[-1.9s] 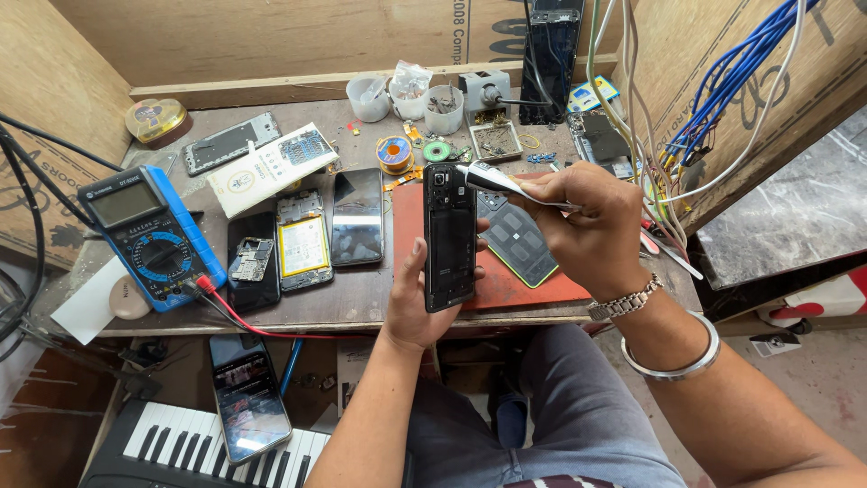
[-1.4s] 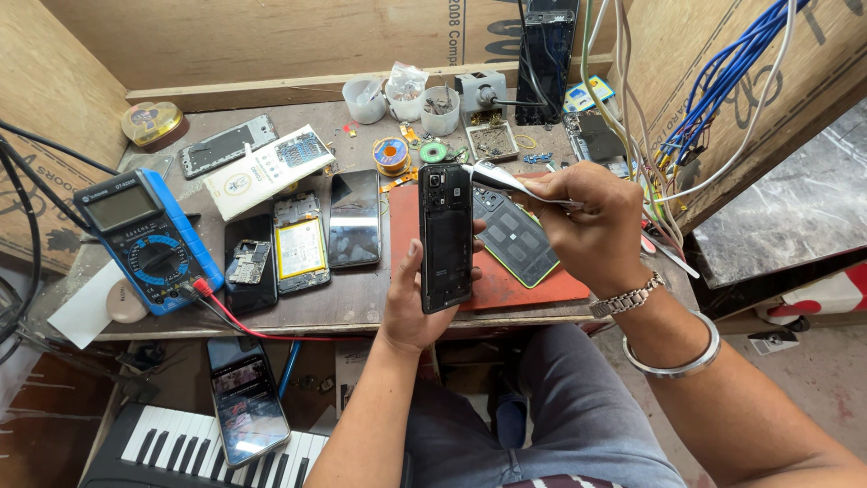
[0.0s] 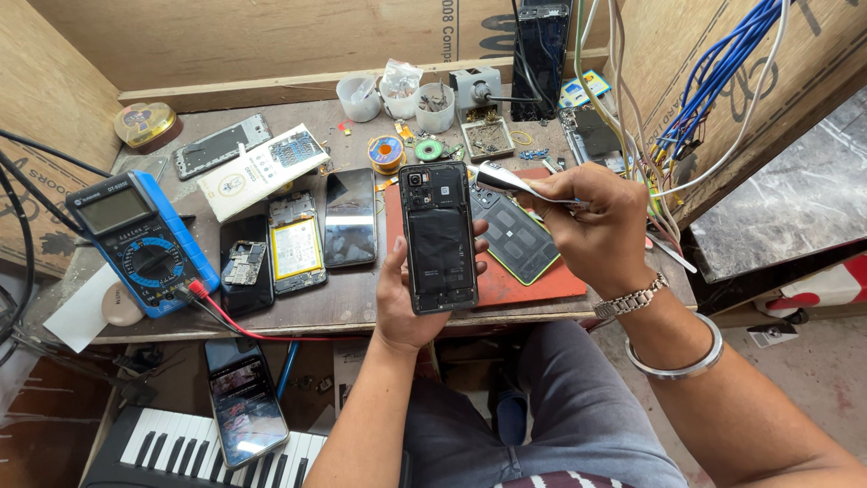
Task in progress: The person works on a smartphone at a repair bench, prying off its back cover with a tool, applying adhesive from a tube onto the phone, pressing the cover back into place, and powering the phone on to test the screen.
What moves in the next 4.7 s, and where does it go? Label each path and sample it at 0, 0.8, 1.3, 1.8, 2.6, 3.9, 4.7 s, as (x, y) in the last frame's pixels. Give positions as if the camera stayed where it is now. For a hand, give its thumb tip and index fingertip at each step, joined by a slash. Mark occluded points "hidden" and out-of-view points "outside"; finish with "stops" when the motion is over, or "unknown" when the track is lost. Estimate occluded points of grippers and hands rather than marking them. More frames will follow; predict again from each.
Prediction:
T-7000 adhesive tube: (523, 188) (523, 199) (523, 212) (523, 226) (524, 246) (528, 278) (528, 276)
right hand: (534, 197)/(536, 188) (536, 207)/(539, 201) (534, 222)/(537, 216) (535, 237)/(541, 234) (540, 257)/(542, 256) (545, 287)/(547, 289) (548, 284)/(546, 284)

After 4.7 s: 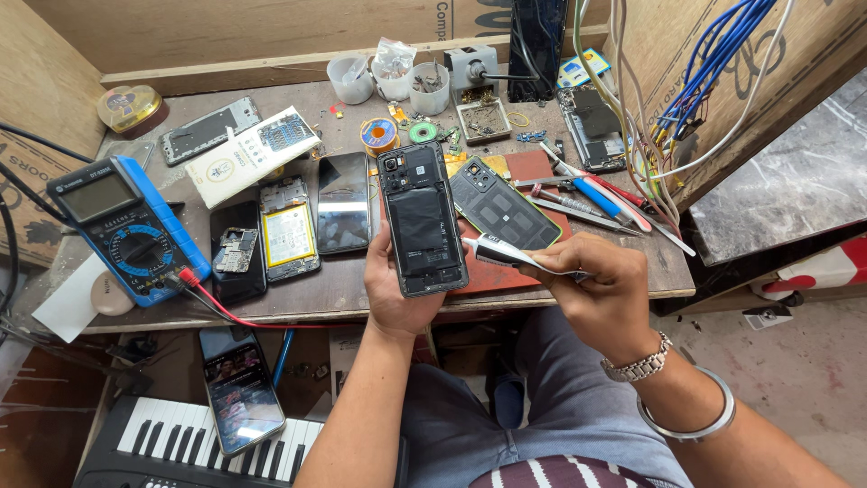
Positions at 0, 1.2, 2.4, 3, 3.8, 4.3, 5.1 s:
T-7000 adhesive tube: (522, 259) (529, 287) (520, 302) (510, 300) (495, 303) (486, 305) (474, 302)
left hand: (385, 222)/(438, 206) (382, 221)/(437, 207) (382, 221)/(439, 208) (382, 221)/(440, 210) (384, 221)/(439, 213) (360, 225)/(419, 191) (351, 229)/(446, 201)
right hand: (542, 267)/(539, 267) (550, 296)/(552, 297) (536, 311)/(542, 309) (525, 309)/(531, 308) (509, 312)/(518, 312) (502, 313)/(508, 312) (489, 309)/(491, 307)

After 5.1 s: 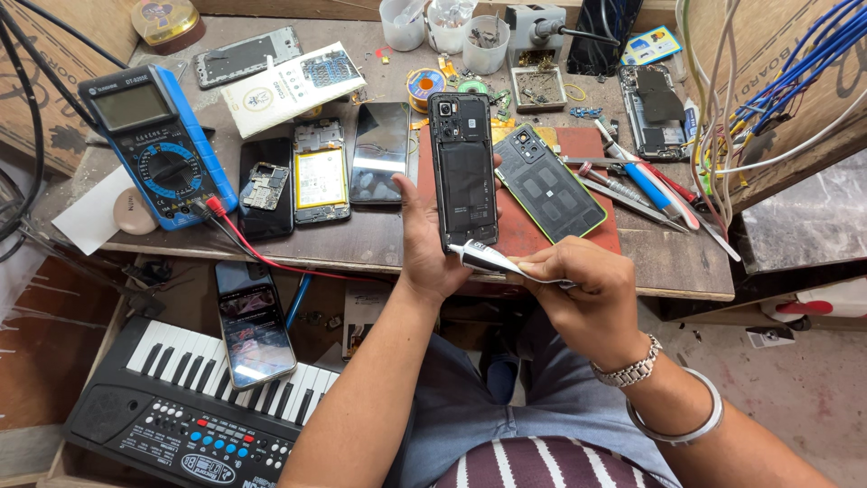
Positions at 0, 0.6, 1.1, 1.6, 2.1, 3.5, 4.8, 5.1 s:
T-7000 adhesive tube: (509, 266) (506, 253) (503, 239) (511, 218) (513, 203) (515, 164) (518, 154) (559, 240)
left hand: (389, 176)/(489, 159) (392, 176)/(490, 161) (393, 177)/(493, 164) (398, 174)/(492, 154) (401, 174)/(496, 160) (409, 172)/(497, 165) (410, 171)/(490, 174) (401, 170)/(489, 157)
right hand: (523, 275)/(527, 273) (523, 262)/(525, 262) (515, 249)/(521, 247) (520, 234)/(524, 231) (517, 221)/(528, 219) (519, 188)/(528, 182) (527, 186)/(541, 180) (588, 240)/(581, 221)

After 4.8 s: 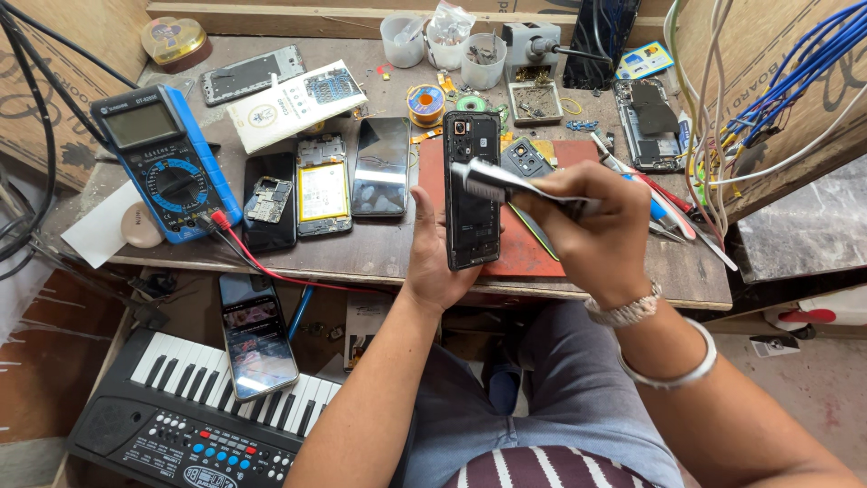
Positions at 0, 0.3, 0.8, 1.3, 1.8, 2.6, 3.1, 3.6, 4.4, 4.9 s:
smartphone body with black frame: (473, 194) (468, 189) (456, 190) (455, 189) (454, 189) (471, 190) (467, 195) (474, 196) (474, 195) (481, 197)
T-7000 adhesive tube: (516, 186) (557, 264) (668, 240) (689, 220) (673, 232) stops
green phone back cover with dark inner side: (531, 164) (531, 164) (531, 164) (531, 164) (544, 194) (590, 204) (488, 185) (478, 188) (475, 191) (482, 196)
left hand: (411, 186)/(490, 189) (402, 185)/(489, 172) (402, 185)/(460, 157) (408, 184)/(467, 161) (410, 183)/(469, 160) (436, 196)/(470, 158) (439, 200)/(466, 167) (442, 200)/(468, 167) (441, 201)/(466, 168) (453, 201)/(483, 177)
right hand: (526, 202)/(540, 197) (587, 256)/(579, 236) (666, 250)/(665, 218) (619, 219)/(635, 193) (545, 212)/(564, 161) (594, 235)/(591, 172) (472, 236)/(493, 171) (466, 239)/(482, 176) (461, 243)/(473, 177) (483, 229)/(484, 188)

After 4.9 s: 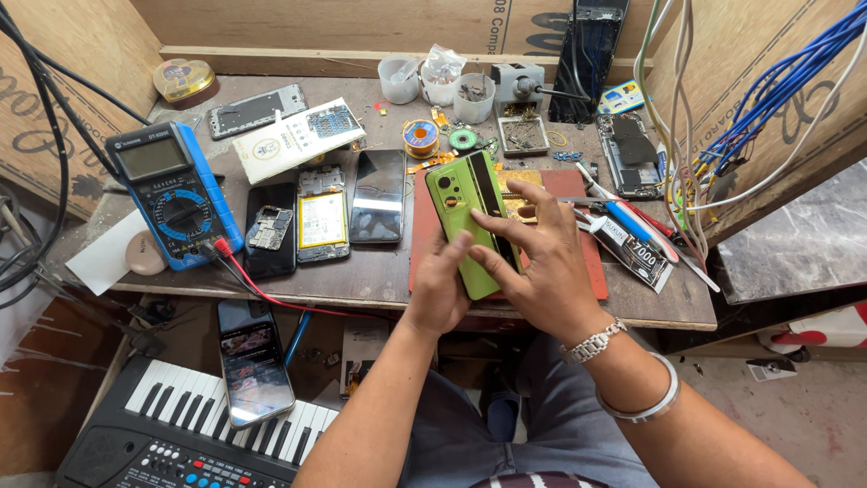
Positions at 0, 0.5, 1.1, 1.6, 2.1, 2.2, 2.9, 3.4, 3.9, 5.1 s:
smartphone body with black frame: (474, 225) (504, 247) (510, 255) (507, 267) (509, 269) (509, 269) (512, 282) (511, 272) (497, 266) (466, 244)
green phone back cover with dark inner side: (474, 224) (504, 247) (510, 255) (507, 267) (509, 269) (509, 269) (512, 282) (511, 272) (497, 266) (466, 244)
left hand: (447, 230)/(476, 207) (488, 247)/(509, 227) (496, 252)/(516, 236) (487, 242)/(513, 244) (493, 246)/(516, 248) (493, 245)/(516, 248) (509, 257)/(526, 257) (505, 259)/(521, 250) (487, 247)/(509, 241) (450, 224)/(482, 219)
right hand: (476, 256)/(477, 217) (507, 208)/(510, 168) (504, 207)/(505, 191) (511, 216)/(505, 202) (523, 208)/(517, 203) (522, 208)/(517, 201) (508, 211)/(507, 219) (532, 208)/(523, 208) (535, 208)/(524, 199) (516, 236)/(502, 205)

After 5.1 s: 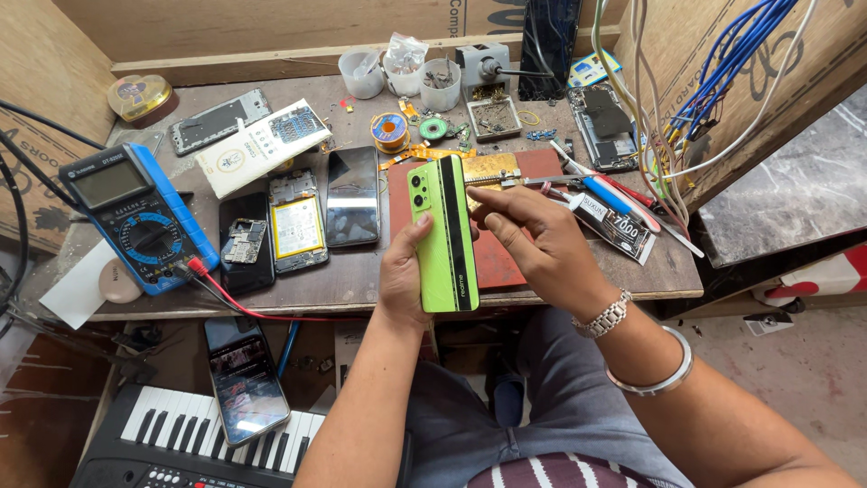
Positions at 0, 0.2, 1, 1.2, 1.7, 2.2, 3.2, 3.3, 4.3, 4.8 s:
smartphone body with black frame: (443, 235) (448, 235) (450, 231) (444, 229) (459, 229) (522, 285) (487, 275) (482, 273) (487, 295) (434, 275)
green phone back cover with dark inner side: (443, 235) (448, 235) (450, 231) (444, 229) (459, 229) (522, 285) (487, 275) (482, 273) (487, 295) (434, 275)
left hand: (425, 216)/(457, 207) (431, 216)/(462, 206) (432, 214)/(452, 204) (426, 213)/(445, 194) (442, 234)/(437, 204) (502, 289)/(513, 272) (475, 262)/(493, 252) (470, 257)/(491, 251) (473, 277)/(494, 272) (415, 268)/(431, 251)
right hand: (490, 222)/(474, 191) (493, 220)/(476, 192) (527, 293)/(506, 273) (525, 284)/(514, 263) (520, 241)/(540, 202) (533, 220)/(543, 168) (517, 200)/(513, 174) (520, 198)/(512, 174) (513, 222)/(510, 189) (533, 146)/(542, 137)

